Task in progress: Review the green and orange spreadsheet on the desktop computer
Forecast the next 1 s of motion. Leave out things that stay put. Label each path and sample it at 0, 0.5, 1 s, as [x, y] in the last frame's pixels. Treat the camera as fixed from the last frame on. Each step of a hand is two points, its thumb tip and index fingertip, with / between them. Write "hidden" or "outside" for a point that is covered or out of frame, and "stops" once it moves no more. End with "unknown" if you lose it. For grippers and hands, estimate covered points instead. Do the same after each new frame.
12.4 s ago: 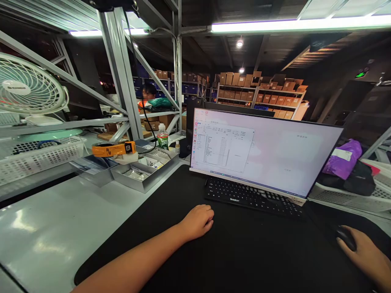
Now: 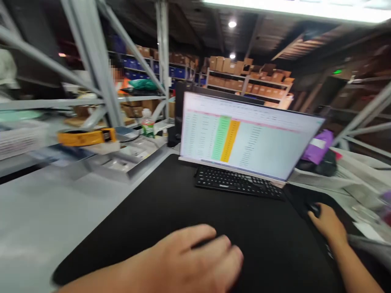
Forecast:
left hand: [219, 270]/[223, 264] [207, 211]/[207, 208] [207, 212]/[207, 209]

